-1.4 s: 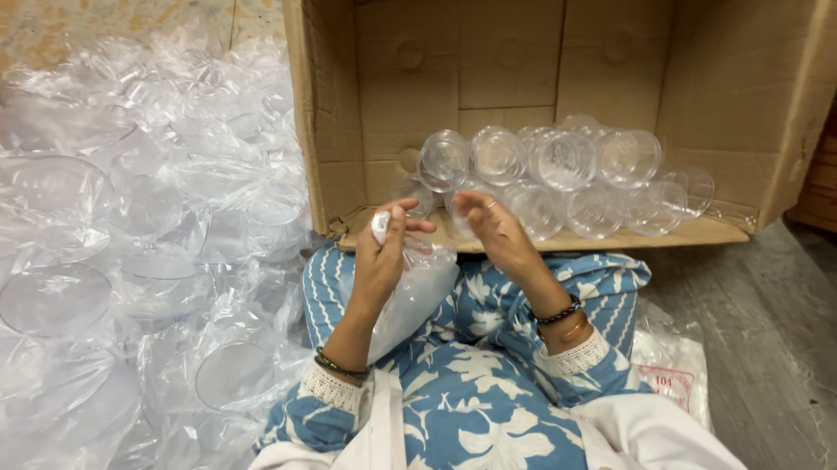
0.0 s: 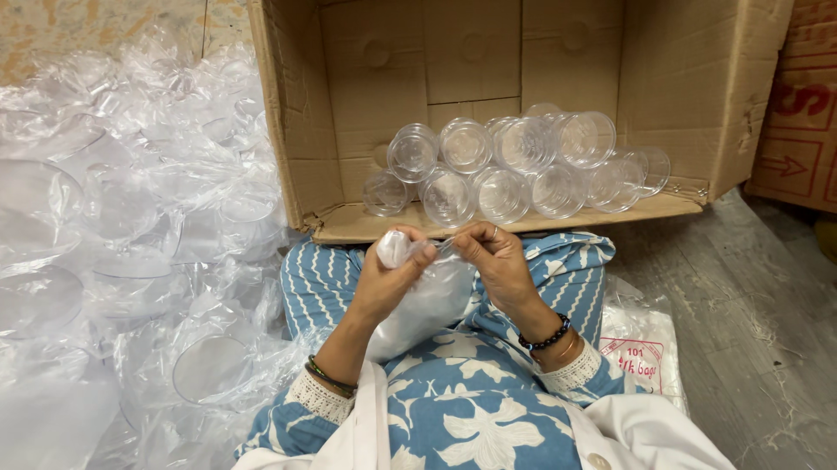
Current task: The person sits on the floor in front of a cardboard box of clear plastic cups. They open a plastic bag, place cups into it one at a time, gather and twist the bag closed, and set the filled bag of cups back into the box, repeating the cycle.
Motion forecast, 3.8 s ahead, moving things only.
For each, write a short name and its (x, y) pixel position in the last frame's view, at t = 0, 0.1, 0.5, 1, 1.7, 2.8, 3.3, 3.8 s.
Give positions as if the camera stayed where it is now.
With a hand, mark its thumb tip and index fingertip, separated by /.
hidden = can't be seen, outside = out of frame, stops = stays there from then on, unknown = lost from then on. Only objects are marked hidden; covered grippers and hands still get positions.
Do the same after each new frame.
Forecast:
clear plastic bag: (425, 300) (426, 302) (422, 306) (430, 311) (417, 234) hidden (194, 314) (312, 260)
left hand: (426, 248)/(423, 251) (429, 246)/(430, 253) (420, 250)/(421, 262) (422, 264)/(433, 279) (418, 197)/(420, 193) (122, 333)/(112, 333) (316, 218)/(310, 211) (385, 195)/(366, 186)
right hand: (461, 240)/(458, 242) (461, 240)/(458, 245) (456, 239)/(452, 253) (465, 238)/(461, 256) (469, 193)/(476, 204) (350, 208)/(347, 192) (375, 222)/(365, 182) (418, 188)/(420, 140)

